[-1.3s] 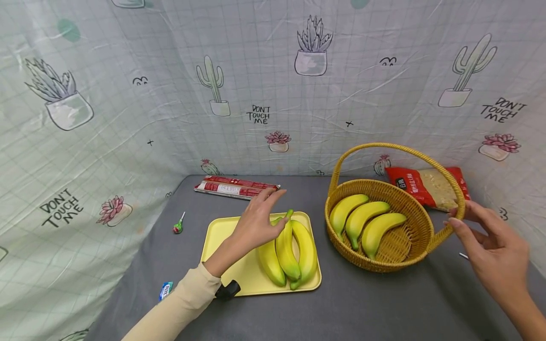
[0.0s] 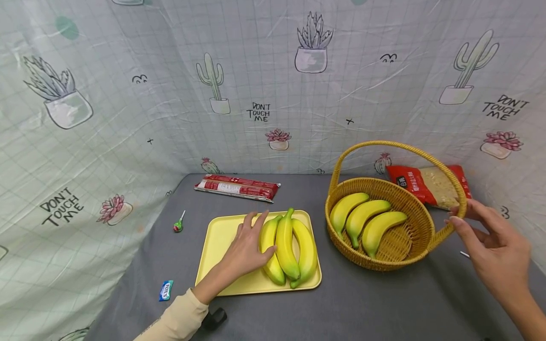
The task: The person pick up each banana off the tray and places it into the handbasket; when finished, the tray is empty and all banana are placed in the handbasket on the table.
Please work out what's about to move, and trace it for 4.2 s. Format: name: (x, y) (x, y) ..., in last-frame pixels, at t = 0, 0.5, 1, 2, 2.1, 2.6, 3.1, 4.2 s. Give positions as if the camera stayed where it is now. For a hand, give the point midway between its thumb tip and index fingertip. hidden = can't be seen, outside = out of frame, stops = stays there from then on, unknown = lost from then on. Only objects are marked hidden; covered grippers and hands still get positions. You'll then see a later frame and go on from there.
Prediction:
yellow banana: (269, 252) (268, 249) (264, 246) (256, 241) (256, 240) (255, 236) (259, 232) (284, 221)
left hand: (270, 230) (271, 234) (268, 235) (260, 229) (260, 228) (260, 223) (264, 219) (290, 209)

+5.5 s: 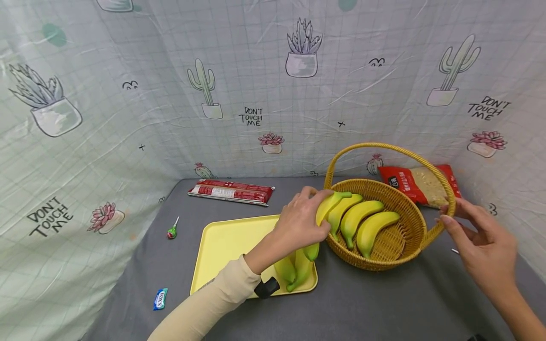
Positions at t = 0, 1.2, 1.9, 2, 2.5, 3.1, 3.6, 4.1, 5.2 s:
yellow banana: (321, 217) (344, 206) (347, 216) stops
yellow banana: (284, 264) (284, 264) (284, 264) (284, 264) (284, 264) (284, 264) (284, 264) (284, 264) (280, 247)
left hand: (328, 207) (353, 196) (360, 187) (359, 188) (351, 193) (331, 191) (316, 192) (295, 206) (281, 235)

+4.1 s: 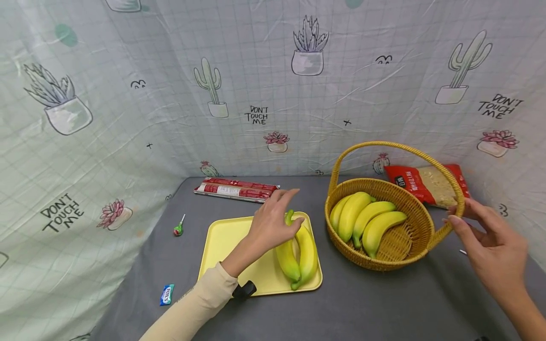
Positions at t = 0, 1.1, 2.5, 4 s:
yellow banana: (285, 250) (285, 246) (272, 243) (275, 228)
left hand: (300, 205) (286, 233) (276, 235) (281, 219)

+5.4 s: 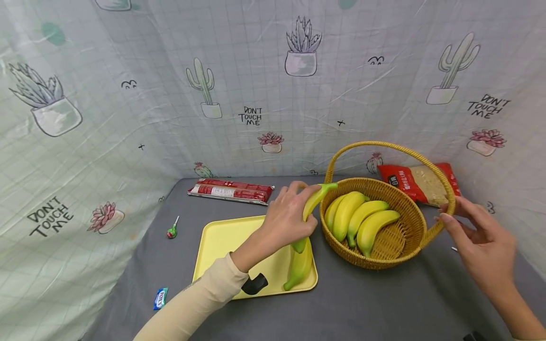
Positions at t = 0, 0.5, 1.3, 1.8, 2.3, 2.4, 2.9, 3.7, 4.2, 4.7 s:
yellow banana: (307, 211) (326, 203) (354, 197) (376, 203) (376, 223) (375, 229) (384, 250) stops
left hand: (314, 201) (333, 196) (359, 193) (379, 197) (375, 201) (372, 201) (354, 199) (322, 202) (318, 216) (311, 230)

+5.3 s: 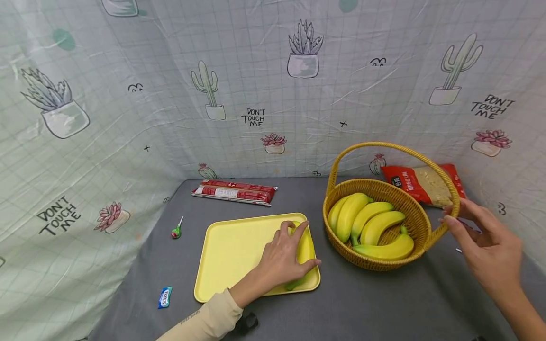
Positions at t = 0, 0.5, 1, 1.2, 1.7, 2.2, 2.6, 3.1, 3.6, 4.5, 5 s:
yellow banana: (305, 253) (295, 246) (289, 244) (287, 243) (282, 239) (282, 233) (284, 228) (293, 222) (310, 218) (342, 211) (357, 206)
left hand: (312, 241) (296, 242) (292, 240) (290, 239) (283, 235) (285, 229) (288, 223) (297, 219) (314, 216) (345, 212) (360, 206)

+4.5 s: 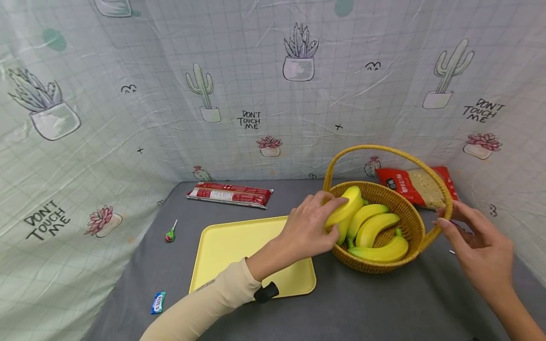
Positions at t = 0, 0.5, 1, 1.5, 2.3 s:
yellow banana: (338, 213) (353, 208) (372, 203) (382, 233) (378, 235)
left hand: (340, 214) (356, 209) (375, 203) (382, 208) (350, 208)

